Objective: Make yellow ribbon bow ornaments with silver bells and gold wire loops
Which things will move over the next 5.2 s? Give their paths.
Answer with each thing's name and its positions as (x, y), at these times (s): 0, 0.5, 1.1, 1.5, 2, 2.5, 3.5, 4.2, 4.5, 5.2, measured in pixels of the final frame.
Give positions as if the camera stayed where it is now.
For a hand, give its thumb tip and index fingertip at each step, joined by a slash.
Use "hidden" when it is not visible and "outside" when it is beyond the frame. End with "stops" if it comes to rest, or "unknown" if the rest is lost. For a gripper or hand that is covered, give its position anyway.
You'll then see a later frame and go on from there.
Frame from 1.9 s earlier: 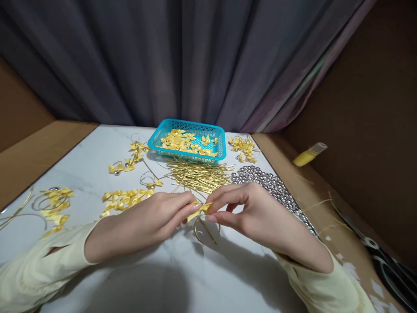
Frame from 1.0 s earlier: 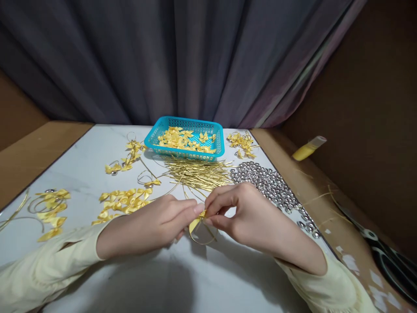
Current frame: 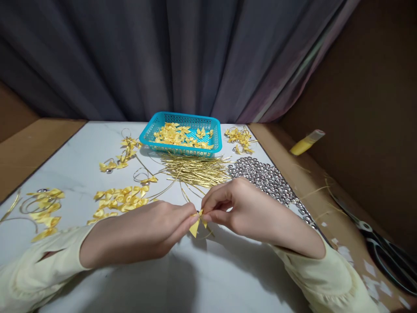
yellow ribbon bow: (198, 220) (198, 221) (198, 219) (198, 218) (201, 215) (201, 215) (196, 221) (163, 225) stops
gold wire loop with silver bell: (201, 227) (200, 228) (202, 227) (200, 228) (198, 228) (197, 226) (198, 225) (195, 222) (188, 223) (188, 233)
left hand: (208, 221)/(201, 234) (211, 217)/(199, 235) (220, 210)/(201, 234) (221, 219)/(199, 243) (218, 215)/(196, 237) (218, 216)/(197, 236) (222, 212)/(199, 237) (210, 199)/(206, 203) (212, 215)/(212, 220) (202, 226)/(206, 234)
right hand: (230, 215)/(223, 222) (232, 214)/(226, 223) (231, 213)/(226, 222) (232, 214)/(227, 223) (236, 207)/(232, 206) (234, 215)/(228, 214) (232, 214)/(227, 225) (223, 205)/(225, 212) (220, 209)/(219, 217) (222, 220)/(211, 232)

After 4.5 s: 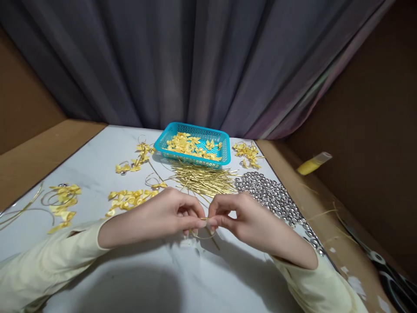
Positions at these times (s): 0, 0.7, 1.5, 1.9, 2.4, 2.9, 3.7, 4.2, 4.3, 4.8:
yellow ribbon bow: (187, 231) (187, 231) (187, 231) (187, 231) (190, 223) (192, 213) (205, 216) (206, 218) stops
gold wire loop with silver bell: (204, 229) (203, 238) (202, 232) (211, 220) (207, 220) (205, 224) (211, 229) (212, 229) (212, 229) (215, 224)
left hand: (227, 224)/(226, 228) (216, 233)/(218, 241) (214, 225)/(217, 237) (218, 195)/(212, 205) (210, 216)/(197, 228) (213, 208)/(204, 226) (221, 217)/(212, 226) (217, 219)/(210, 228) (217, 220)/(211, 228) (223, 224)/(226, 229)
right hand: (233, 219)/(232, 226) (234, 229)/(223, 240) (234, 225)/(225, 235) (243, 212)/(231, 219) (231, 216)/(227, 222) (222, 219)/(219, 222) (238, 217)/(226, 224) (235, 218)/(229, 225) (234, 218)/(229, 225) (239, 217)/(230, 223)

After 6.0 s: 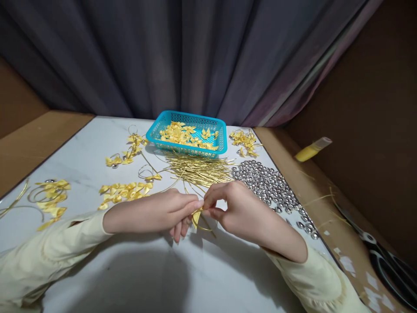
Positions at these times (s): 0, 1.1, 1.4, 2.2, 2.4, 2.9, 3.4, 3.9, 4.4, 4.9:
yellow ribbon bow: (197, 214) (197, 215) (197, 216) (195, 217) (196, 217) (195, 213) (195, 212) (193, 199) (196, 189) (188, 186)
gold wire loop with silver bell: (205, 218) (197, 223) (196, 224) (196, 223) (197, 222) (196, 219) (197, 217) (193, 210) (190, 204) (184, 203)
left hand: (225, 202)/(210, 226) (218, 214)/(208, 230) (217, 216)/(206, 234) (216, 214)/(204, 232) (220, 210)/(204, 228) (224, 208)/(208, 223) (220, 206)/(208, 219) (216, 196)/(208, 212) (205, 201)/(206, 205) (206, 192)/(198, 204)
right hand: (235, 210)/(225, 217) (230, 213)/(222, 203) (229, 214)/(220, 217) (222, 214)/(219, 216) (223, 214)/(219, 215) (223, 209)/(220, 211) (223, 209)/(218, 210) (222, 198)/(220, 192) (213, 196)/(208, 205) (219, 182)/(217, 194)

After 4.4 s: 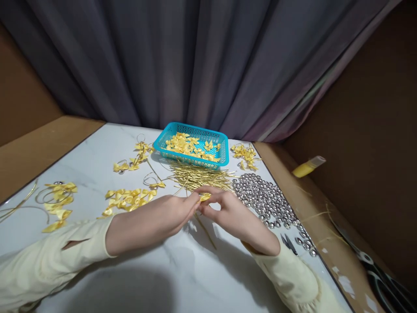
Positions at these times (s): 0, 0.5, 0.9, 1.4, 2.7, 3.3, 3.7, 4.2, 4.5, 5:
yellow ribbon bow: (204, 197) (198, 195) (194, 205) (195, 223) (191, 242) (196, 224) (196, 228) (198, 222) (198, 212) (200, 199)
gold wire loop with silver bell: (197, 211) (194, 210) (192, 216) (191, 224) (187, 235) (190, 216) (192, 224) (190, 213) (191, 206) (190, 193)
left hand: (212, 209)/(212, 213) (214, 201)/(206, 212) (211, 207)/(210, 219) (219, 219)/(204, 229) (216, 232)/(208, 249) (218, 212)/(207, 227) (218, 217)/(205, 229) (221, 209)/(205, 227) (220, 204)/(211, 218) (221, 188)/(211, 211)
right hand: (219, 205)/(214, 213) (227, 192)/(225, 203) (237, 189)/(232, 198) (245, 179)/(243, 186) (250, 233)/(222, 248) (253, 218)/(242, 231) (262, 223)/(237, 234) (234, 217)/(236, 232) (235, 211)/(237, 226) (234, 204)/(230, 214)

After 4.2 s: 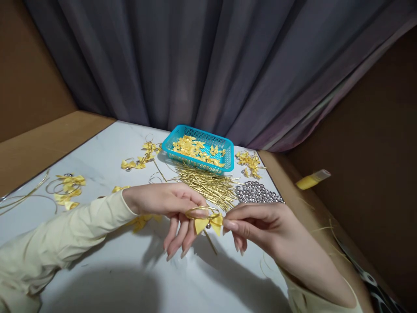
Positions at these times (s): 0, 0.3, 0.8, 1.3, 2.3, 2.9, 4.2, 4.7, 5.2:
yellow ribbon bow: (209, 223) (210, 213) (213, 201) (213, 203) (211, 210) (210, 213) (214, 198) (214, 193) (215, 190)
gold wire loop with silver bell: (203, 214) (204, 207) (203, 194) (203, 196) (206, 206) (206, 206) (212, 201) (204, 193) (206, 197)
left hand: (232, 212)/(216, 228) (232, 207)/(223, 220) (234, 192)/(223, 213) (232, 194)/(218, 217) (233, 202)/(224, 218) (233, 205)/(223, 220) (232, 193)/(231, 207) (229, 187)/(226, 203) (231, 187)/(230, 200)
right hand: (245, 221)/(246, 236) (247, 215)/(248, 230) (247, 208)/(243, 218) (249, 216)/(240, 226) (257, 218)/(244, 222) (247, 213)/(243, 229) (247, 208)/(241, 207) (249, 215)/(242, 216) (241, 214)/(236, 221)

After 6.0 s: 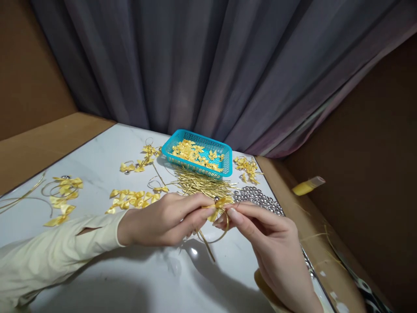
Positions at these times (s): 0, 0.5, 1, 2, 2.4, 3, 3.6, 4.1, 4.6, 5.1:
yellow ribbon bow: (220, 206) (219, 208) (218, 204) (210, 225) (208, 231) (203, 249) (206, 246) (208, 242) stops
gold wire loop with silver bell: (212, 225) (213, 226) (210, 220) (208, 225) (206, 237) (197, 265) (201, 258) (204, 255) (205, 251) (202, 247)
left hand: (228, 211)/(238, 217) (229, 212)/(236, 215) (229, 207)/(231, 218) (234, 217)/(218, 230) (228, 230)/(213, 241) (216, 250)/(206, 257) (226, 245)/(207, 252) (226, 243)/(210, 251) (228, 241)/(213, 249) (227, 238)/(211, 243)
right hand: (249, 212)/(242, 214) (249, 214)/(242, 215) (247, 213)/(242, 219) (261, 211)/(258, 207) (241, 227)/(235, 238) (229, 257)/(230, 249) (224, 252)/(232, 262) (226, 246)/(233, 257) (230, 246)/(233, 252) (247, 242)/(240, 240)

